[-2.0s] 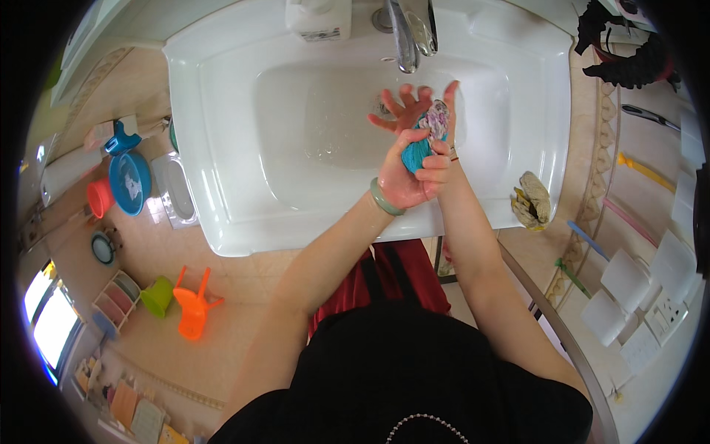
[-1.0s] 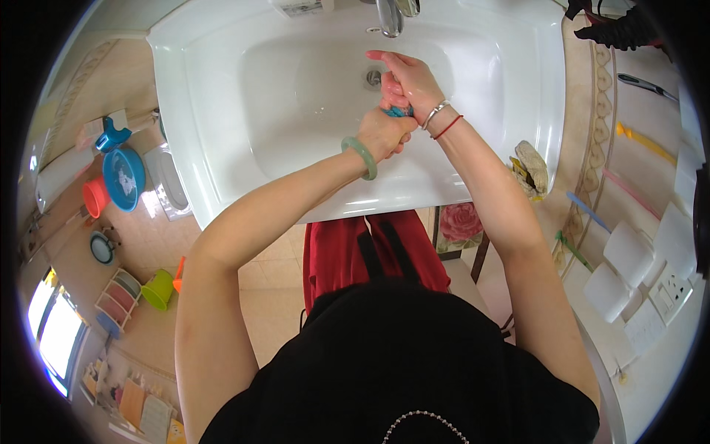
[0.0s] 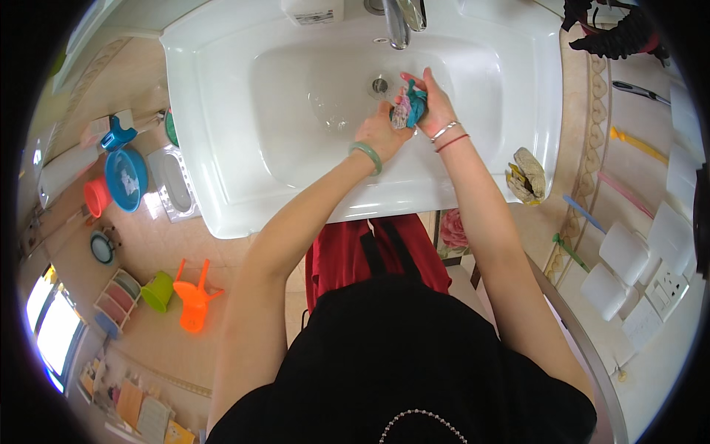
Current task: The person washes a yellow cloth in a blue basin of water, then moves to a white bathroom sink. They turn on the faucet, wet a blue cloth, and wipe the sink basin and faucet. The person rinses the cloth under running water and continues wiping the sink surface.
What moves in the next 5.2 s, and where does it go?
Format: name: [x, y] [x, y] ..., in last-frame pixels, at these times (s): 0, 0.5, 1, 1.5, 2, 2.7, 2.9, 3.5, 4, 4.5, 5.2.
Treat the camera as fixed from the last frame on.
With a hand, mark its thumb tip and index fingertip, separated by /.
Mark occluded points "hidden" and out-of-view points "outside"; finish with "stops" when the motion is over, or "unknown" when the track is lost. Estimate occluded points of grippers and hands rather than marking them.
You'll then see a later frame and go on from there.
blue cloth: [409, 107] [425, 124] [435, 148] [406, 133] [394, 134] [374, 136] [376, 130] [382, 109] [382, 119] [387, 119] [394, 107]
left hand: [413, 125]/[398, 115] [414, 107]/[440, 118] [439, 134]/[453, 140] [426, 143]/[414, 141] [411, 133]/[393, 109] [388, 130]/[387, 141] [390, 136]/[385, 144] [381, 125]/[376, 113] [398, 136]/[393, 129] [387, 142]/[384, 129] [382, 100]/[393, 92]
right hand: [428, 70]/[404, 76] [485, 82]/[450, 59] [444, 87]/[419, 68] [402, 80]/[386, 83] [397, 87]/[393, 81] [386, 131]/[367, 109] [392, 128]/[370, 107] [398, 111]/[387, 97] [396, 121]/[385, 88] [399, 119]/[392, 109] [390, 113]/[395, 113]

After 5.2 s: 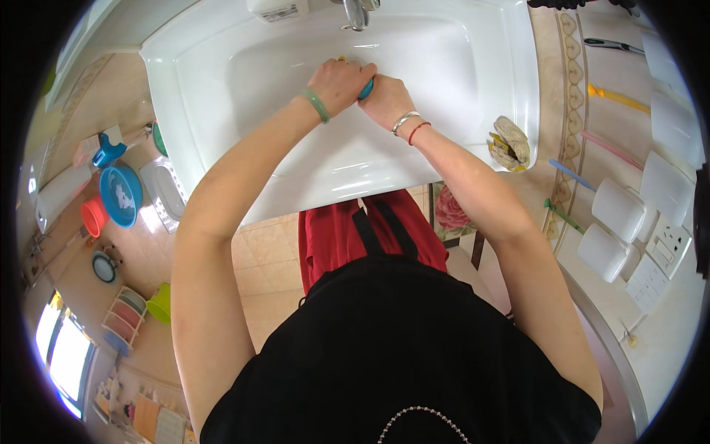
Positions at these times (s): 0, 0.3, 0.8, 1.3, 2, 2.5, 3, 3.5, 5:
blue cloth: [365, 90] [363, 98] [349, 98] [333, 112] [334, 105] [334, 100] [326, 103] [389, 39] [465, 84]
left hand: [353, 85]/[362, 76] [356, 91]/[363, 84] [352, 110]/[350, 99] [352, 119]/[352, 120] [365, 122]/[358, 126] [344, 98]/[335, 89] [311, 97]/[322, 97] [364, 44]/[355, 36] [461, 100]/[450, 94]
right hand: [362, 96]/[368, 96] [349, 113]/[360, 116] [362, 104]/[356, 74] [336, 106]/[320, 75] [320, 89]/[334, 88] [340, 89]/[340, 72] [323, 82]/[336, 70] [410, 13]/[417, 9] [453, 102]/[466, 79]

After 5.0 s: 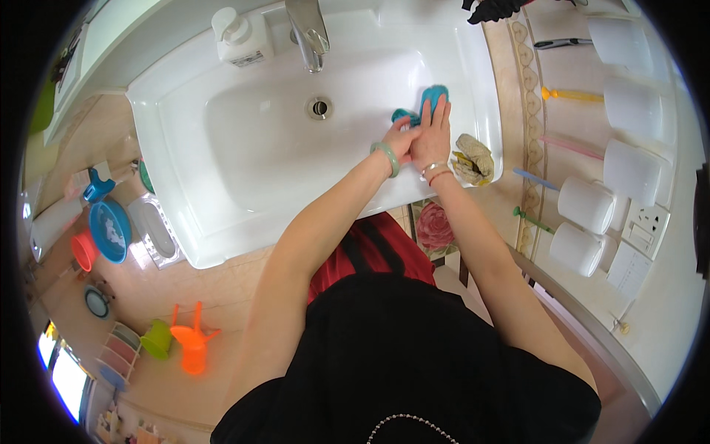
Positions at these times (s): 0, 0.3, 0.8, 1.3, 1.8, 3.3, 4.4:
blue cloth: [425, 108] [386, 151] [262, 190] [319, 73] [232, 122] [361, 167] [357, 158]
left hand: [421, 124]/[413, 119] [385, 172]/[378, 172] [276, 212]/[264, 213] [313, 97]/[307, 76] [226, 120]/[229, 111] [360, 173]/[343, 150] [376, 168]/[363, 168]
right hand: [416, 127]/[427, 103] [376, 173]/[381, 154] [269, 217]/[260, 198] [316, 84]/[322, 63] [238, 121]/[226, 107] [361, 173]/[357, 157] [335, 112]/[319, 118]

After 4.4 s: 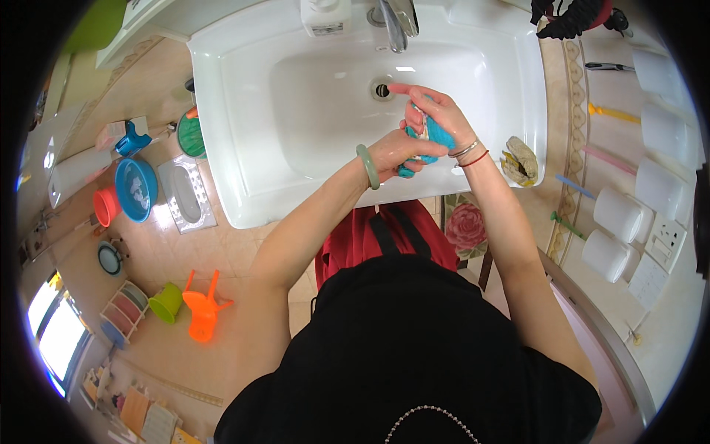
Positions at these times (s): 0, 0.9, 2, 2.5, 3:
blue cloth: [427, 138] [394, 119] [501, 217] [567, 268] [611, 265]
left hand: [443, 150]/[430, 148] [403, 144]/[390, 105] [501, 176]/[519, 170] [595, 258]/[606, 220] [628, 277]/[656, 246]
right hand: [414, 92]/[394, 95] [412, 83]/[393, 87] [493, 231]/[503, 234] [582, 302]/[601, 269] [626, 275]/[654, 272]

